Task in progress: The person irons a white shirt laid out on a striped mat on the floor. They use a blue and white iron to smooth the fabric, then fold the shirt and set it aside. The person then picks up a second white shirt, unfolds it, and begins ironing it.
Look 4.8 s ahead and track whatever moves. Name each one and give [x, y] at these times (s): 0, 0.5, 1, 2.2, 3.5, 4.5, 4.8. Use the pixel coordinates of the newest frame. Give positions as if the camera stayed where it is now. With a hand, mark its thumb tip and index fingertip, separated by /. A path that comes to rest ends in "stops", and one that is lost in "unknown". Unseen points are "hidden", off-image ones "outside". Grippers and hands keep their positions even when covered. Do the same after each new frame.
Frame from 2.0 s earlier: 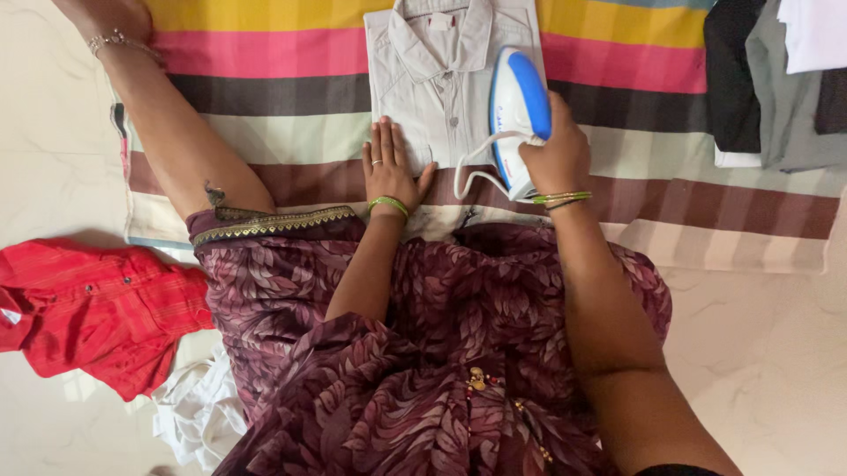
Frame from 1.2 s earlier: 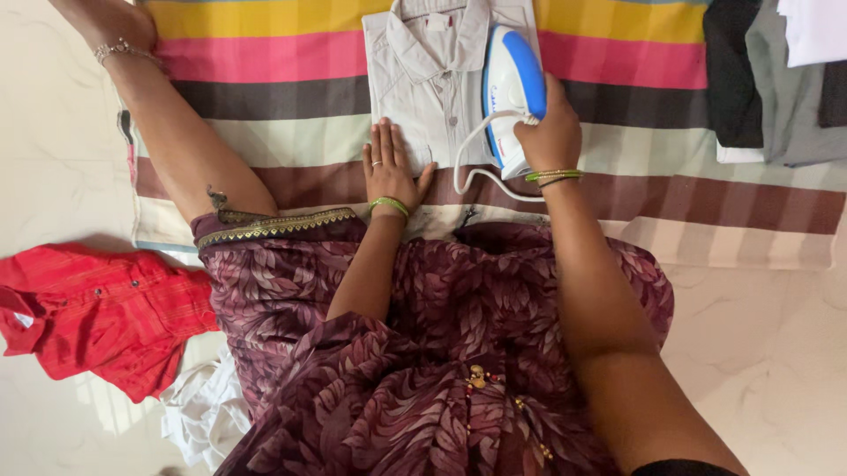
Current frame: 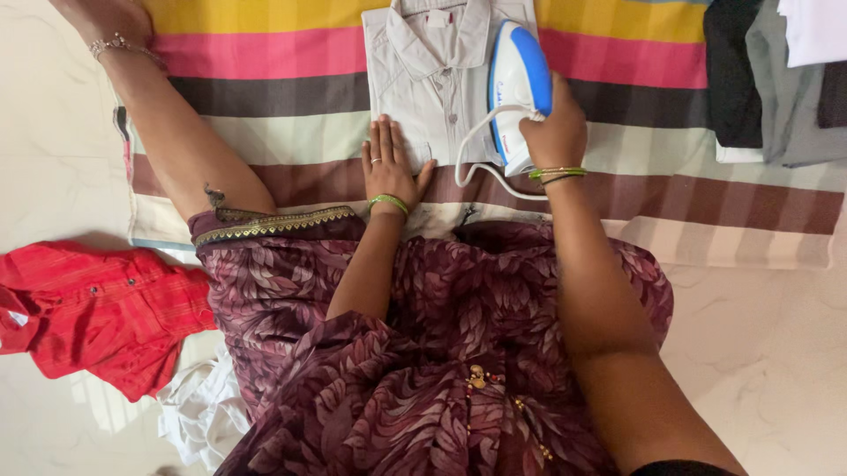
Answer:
blue and white iron: [519, 94] [507, 108] [499, 134] [530, 115] [502, 123] [544, 100] [498, 120]
right hand: [527, 117]/[548, 70] [519, 131]/[538, 84] [510, 155]/[528, 105] [538, 137]/[561, 88] [515, 145]/[529, 98] [551, 123]/[575, 77] [511, 138]/[528, 90]

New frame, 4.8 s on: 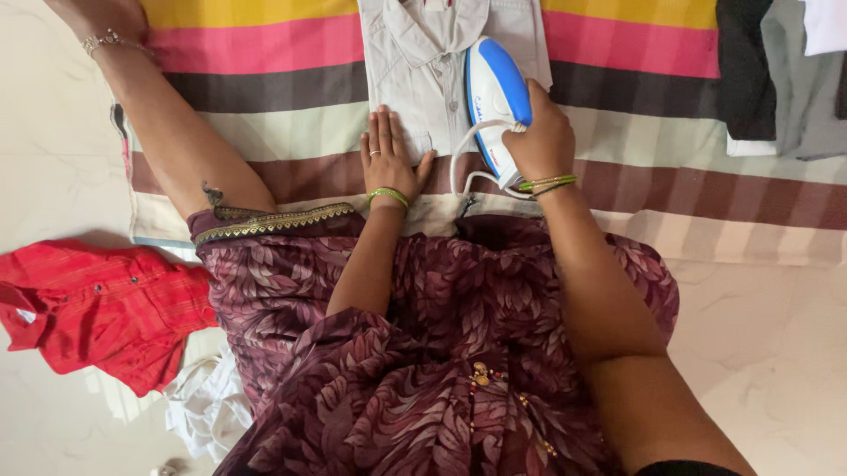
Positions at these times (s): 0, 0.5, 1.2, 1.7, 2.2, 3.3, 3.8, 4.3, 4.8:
blue and white iron: [498, 108] [527, 101] [500, 111] [533, 95] [542, 86] [512, 99] [492, 113] [573, 86] [590, 98]
right hand: [511, 127]/[528, 77] [537, 130]/[558, 80] [513, 132]/[527, 85] [540, 118]/[561, 71] [548, 109]/[571, 65] [526, 118]/[543, 72] [508, 133]/[517, 88] [582, 107]/[604, 76] [613, 85]/[609, 87]

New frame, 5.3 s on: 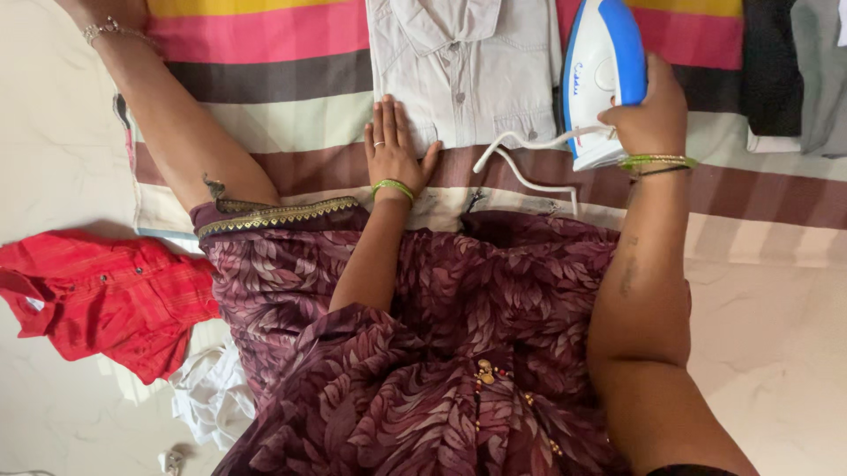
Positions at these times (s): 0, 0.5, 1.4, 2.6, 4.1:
blue and white iron: [601, 82] [528, 82] [539, 90] [531, 101] [617, 60]
right hand: [601, 114]/[628, 65] [540, 118]/[561, 60] [573, 162]/[574, 91] [533, 110]/[557, 45] [637, 125]/[657, 67]

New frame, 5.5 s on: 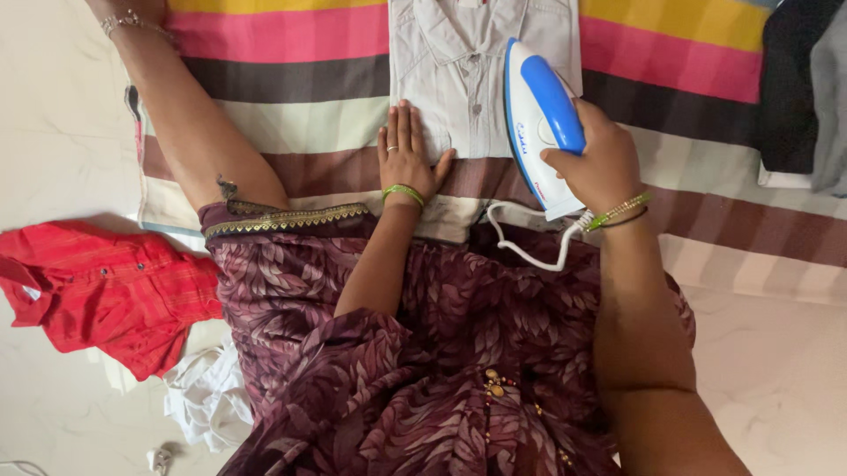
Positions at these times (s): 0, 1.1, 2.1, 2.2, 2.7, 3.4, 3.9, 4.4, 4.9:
blue and white iron: [543, 127] [481, 157] [408, 195] [406, 191] [386, 159] [381, 160] [394, 164] [395, 156] [368, 135]
left hand: [451, 151]/[408, 106] [438, 178]/[403, 129] [415, 222]/[397, 178] [413, 216]/[403, 177] [422, 214]/[404, 171] [421, 211]/[400, 173] [419, 198]/[401, 170] [423, 173]/[410, 157] [426, 178]/[407, 157]
right hand: [543, 152]/[560, 112] [493, 162]/[480, 99] [432, 228]/[435, 174] [426, 219]/[430, 164] [417, 193]/[399, 134] [411, 192]/[393, 136] [422, 198]/[411, 139] [420, 191]/[414, 129] [392, 162]/[378, 96]

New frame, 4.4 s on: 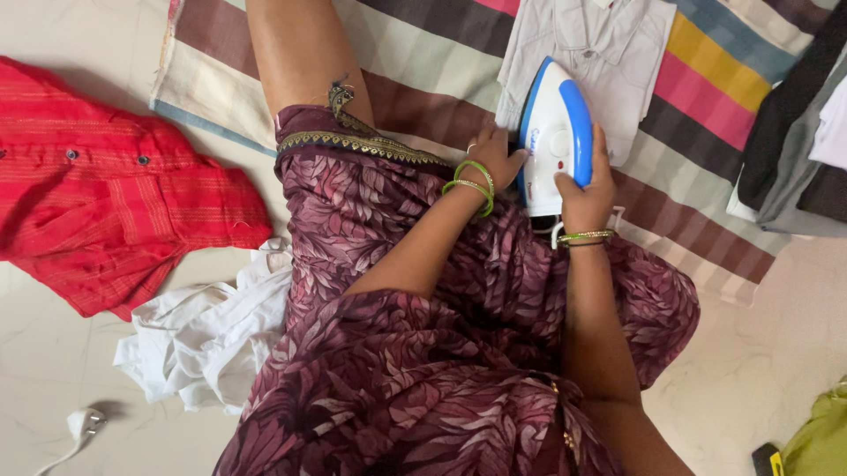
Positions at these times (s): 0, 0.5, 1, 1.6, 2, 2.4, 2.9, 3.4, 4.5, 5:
blue and white iron: [555, 136] [541, 107] [542, 89] [546, 75] [539, 103] [548, 78] [544, 86] [540, 118] [537, 63] [538, 77]
left hand: [523, 154]/[505, 133] [525, 160]/[501, 132] [522, 169]/[503, 131] [520, 174]/[499, 135] [526, 177]/[502, 147] [527, 179]/[505, 151] [520, 181]/[503, 147] [523, 180]/[507, 146] [524, 177]/[508, 152] [525, 172]/[510, 147]
right hand: [561, 175]/[600, 122] [554, 141]/[581, 78] [556, 119]/[583, 53] [561, 102]/[589, 33] [554, 137]/[580, 69] [560, 108]/[591, 36] [559, 119]/[587, 50] [557, 154]/[578, 84] [558, 88]/[572, 12] [557, 108]/[579, 40]

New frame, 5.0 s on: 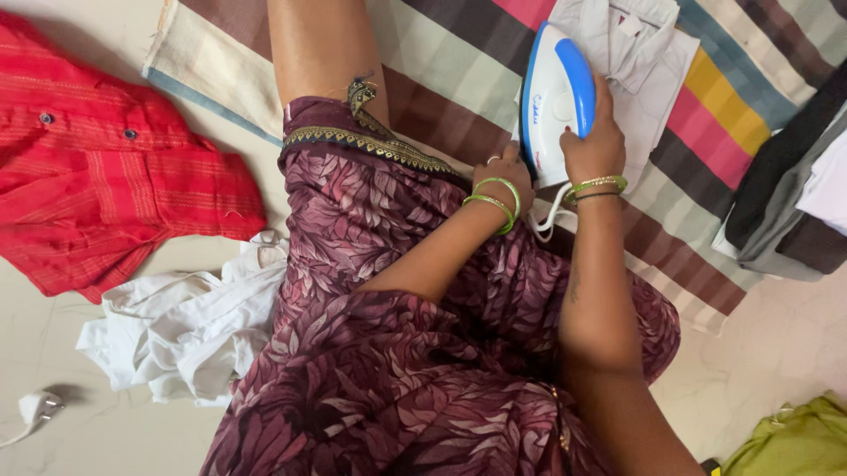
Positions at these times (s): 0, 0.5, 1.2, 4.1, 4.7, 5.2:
blue and white iron: [556, 102] [558, 70] [563, 47] [673, 9] [611, 145] [616, 130]
left hand: [529, 192]/[515, 165] [528, 191]/[517, 167] [525, 184]/[517, 166] [542, 179]/[533, 166] [550, 181]/[532, 148] [549, 182]/[531, 152]
right hand: [570, 134]/[601, 71] [568, 100]/[601, 54] [579, 65]/[610, 24] outside [616, 174]/[649, 147] [626, 152]/[652, 132]

